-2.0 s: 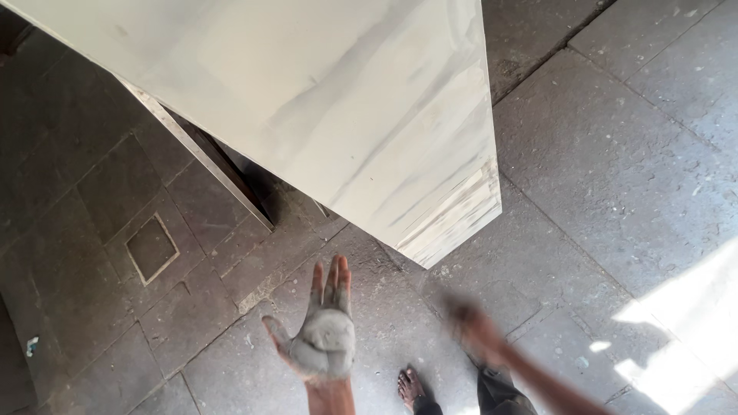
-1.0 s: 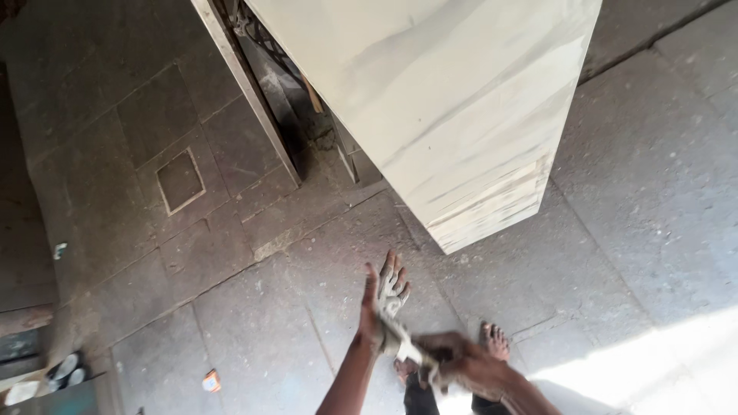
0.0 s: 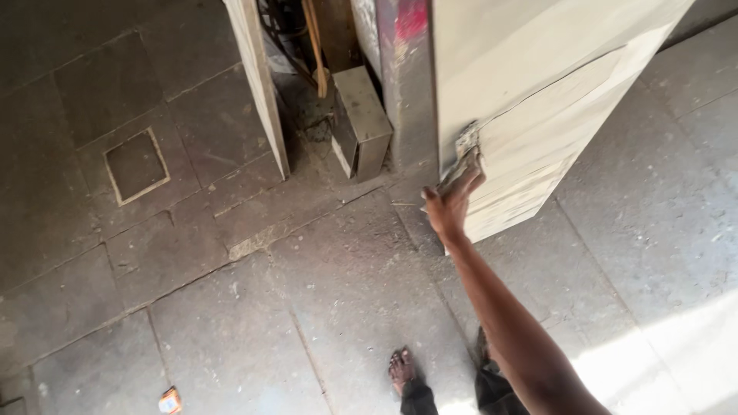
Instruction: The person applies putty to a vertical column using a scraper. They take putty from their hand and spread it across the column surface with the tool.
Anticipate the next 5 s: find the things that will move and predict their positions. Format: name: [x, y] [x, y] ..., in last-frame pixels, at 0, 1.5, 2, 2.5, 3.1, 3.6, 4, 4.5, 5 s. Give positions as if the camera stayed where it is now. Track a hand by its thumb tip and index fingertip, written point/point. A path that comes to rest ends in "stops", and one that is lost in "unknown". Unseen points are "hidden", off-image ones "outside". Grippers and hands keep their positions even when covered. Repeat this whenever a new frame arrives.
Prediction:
putty-covered metal scraper: [461, 156] [454, 314] [675, 76] [515, 147] [380, 357] [440, 349] [485, 348] [576, 203] [536, 106]
left hand: [282, 377]/[313, 359] [431, 289]/[421, 226] [375, 317]/[398, 268] [277, 381]/[310, 335] [306, 327]/[339, 303] [409, 353]/[377, 268] [407, 305]/[431, 241] [403, 257]/[424, 232] [309, 319]/[341, 297]
right hand: [430, 192]/[477, 155] [478, 361]/[463, 320] [660, 102]/[671, 64] [511, 186]/[518, 146] [411, 389]/[374, 353] [460, 408]/[431, 362] [498, 386]/[477, 338] [591, 230]/[568, 224] [505, 149]/[547, 101]

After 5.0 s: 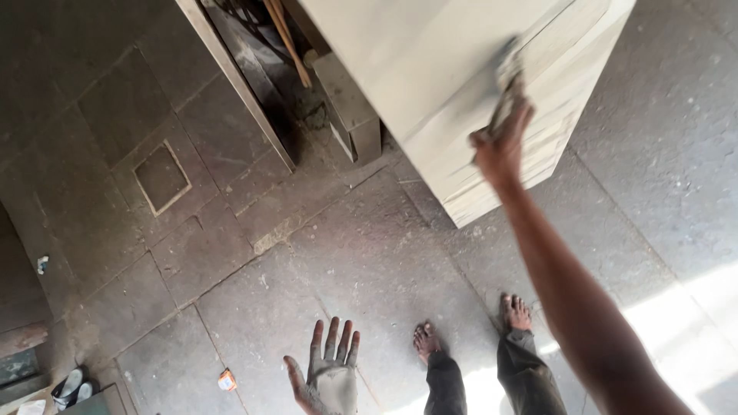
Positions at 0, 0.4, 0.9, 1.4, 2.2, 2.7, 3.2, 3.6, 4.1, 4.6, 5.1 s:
putty-covered metal scraper: [507, 83] [398, 168] [634, 41] [530, 92] [348, 411] [434, 392] [606, 156] [666, 15] outside [474, 238] [380, 249]
left hand: [282, 354]/[321, 320] [255, 369]/[294, 334] [277, 379]/[314, 344] [270, 382]/[306, 346] [298, 344]/[342, 321] outside/[362, 306] [347, 378]/[408, 298] [344, 414]/[381, 376] outside/[394, 400] [407, 381]/[428, 341] [399, 373]/[409, 343]
right hand: [479, 138]/[519, 75] [385, 205]/[403, 172] [614, 86]/[633, 37] [526, 134]/[531, 89] outside/[349, 407] outside/[430, 394] [617, 192]/[598, 166] [636, 73]/[658, 7] outside [506, 256]/[478, 240] [411, 255]/[401, 247]

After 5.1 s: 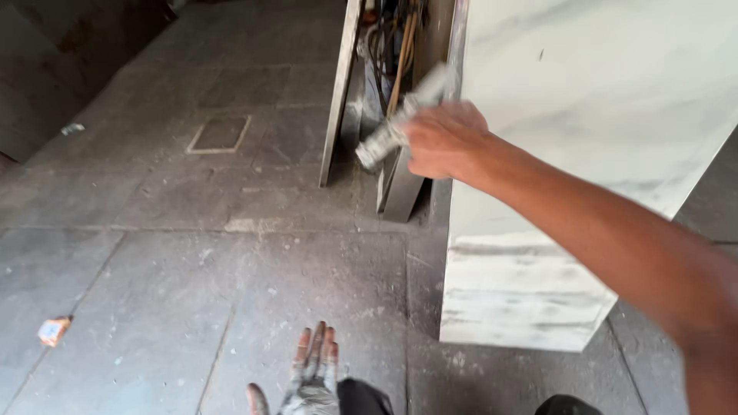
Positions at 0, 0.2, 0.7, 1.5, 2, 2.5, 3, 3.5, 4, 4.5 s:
putty-covered metal scraper: [404, 118] [368, 159] [526, 363] [476, 228] [592, 229] [670, 242] [545, 381] [499, 382] [603, 351] [648, 237]
left hand: [256, 373]/[316, 328] [277, 355]/[336, 312] [393, 327]/[433, 303] [367, 300]/[390, 279] [344, 316]/[371, 294] [369, 346]/[385, 315] [542, 400]/[510, 272] [448, 320]/[487, 309] [368, 281]/[401, 287] [247, 327]/[280, 321]
right hand: [428, 168]/[423, 153] [404, 220]/[382, 163] outside/[535, 381] [510, 251]/[477, 241] [641, 261]/[588, 240] [681, 291]/[665, 251] outside/[535, 383] outside/[507, 387] [598, 405]/[586, 359] [605, 262]/[660, 243]

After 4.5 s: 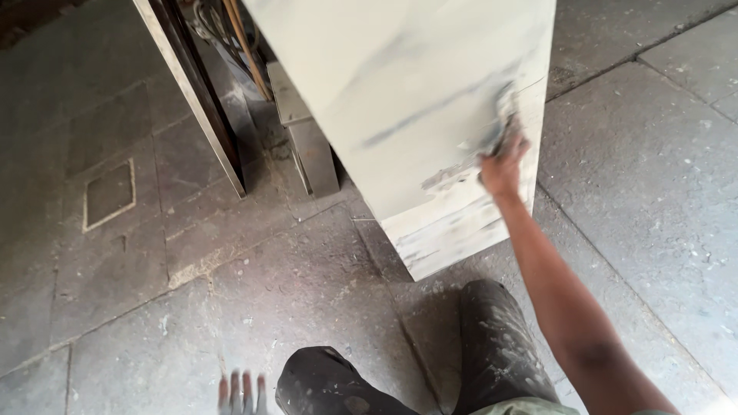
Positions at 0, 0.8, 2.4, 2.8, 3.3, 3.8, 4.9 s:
putty-covered metal scraper: [503, 119] [337, 272] [378, 226] [358, 169] [564, 88] [441, 309] [427, 298]
left hand: [197, 382]/[234, 354] [252, 334]/[255, 303] [262, 323]/[291, 270] [279, 331]/[305, 289] [281, 328]/[313, 291] [403, 257]/[436, 252] [392, 276]/[404, 271]
right hand: [481, 156]/[514, 119] [350, 301]/[345, 265] [421, 246]/[389, 217] [400, 185]/[372, 173] [587, 133]/[553, 106] [476, 332]/[448, 305] [458, 329]/[437, 296]

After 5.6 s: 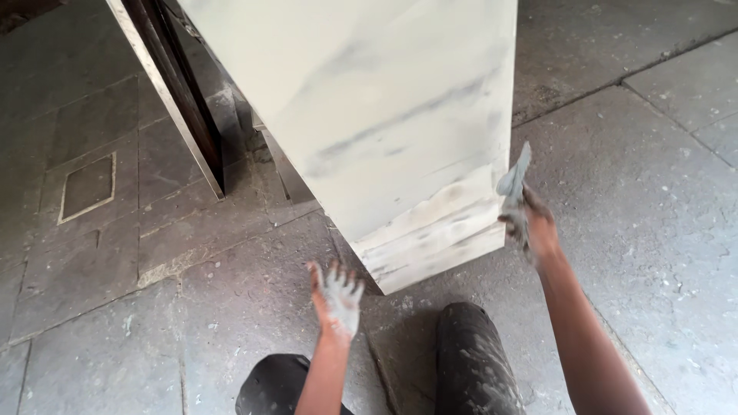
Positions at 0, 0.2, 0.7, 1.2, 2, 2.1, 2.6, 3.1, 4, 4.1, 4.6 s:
putty-covered metal scraper: [515, 187] [516, 170] [403, 221] [285, 286] [382, 266] [363, 218] [323, 304] [359, 200] [526, 279] [455, 319] [433, 318]
left hand: [307, 265]/[331, 264] [270, 278]/[300, 265] [239, 304]/[270, 279] [232, 311]/[241, 286] [205, 333]/[243, 285] [209, 323]/[248, 275] [222, 312]/[254, 252] [247, 319]/[281, 274] [329, 303]/[350, 276] [403, 300]/[405, 277] [345, 307]/[341, 251]
right hand: [517, 207]/[521, 185] [497, 195]/[519, 163] [378, 246]/[414, 222] [302, 319]/[302, 283] [390, 290]/[392, 281] [378, 255]/[374, 242] [366, 325]/[337, 307] [388, 214]/[365, 205] [523, 303]/[501, 262] [487, 356]/[466, 316] [465, 375]/[436, 329]

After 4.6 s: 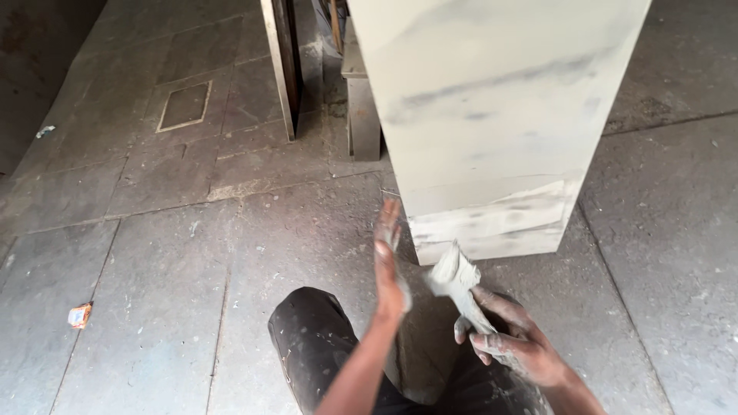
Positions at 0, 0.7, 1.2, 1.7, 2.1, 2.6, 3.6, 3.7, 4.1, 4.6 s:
putty-covered metal scraper: [459, 282] [446, 287] [481, 294] [565, 188] [462, 217] [353, 227] [408, 188] [412, 184] [548, 173] [526, 263]
left hand: [379, 247]/[384, 202] [401, 251]/[419, 248] [384, 236]/[391, 237] [330, 227]/[352, 224] [308, 237]/[335, 224] [283, 242]/[300, 228] [311, 250]/[342, 231] [310, 254]/[339, 235] [283, 273]/[313, 253] [347, 271]/[360, 252]
right hand: [479, 340]/[460, 293] [460, 328]/[455, 291] [500, 331]/[481, 303] [536, 212]/[579, 187] [433, 233]/[472, 219] [355, 249]/[361, 225] [438, 208]/[414, 197] [447, 207]/[421, 194] [563, 206]/[544, 186] [534, 302]/[527, 255]

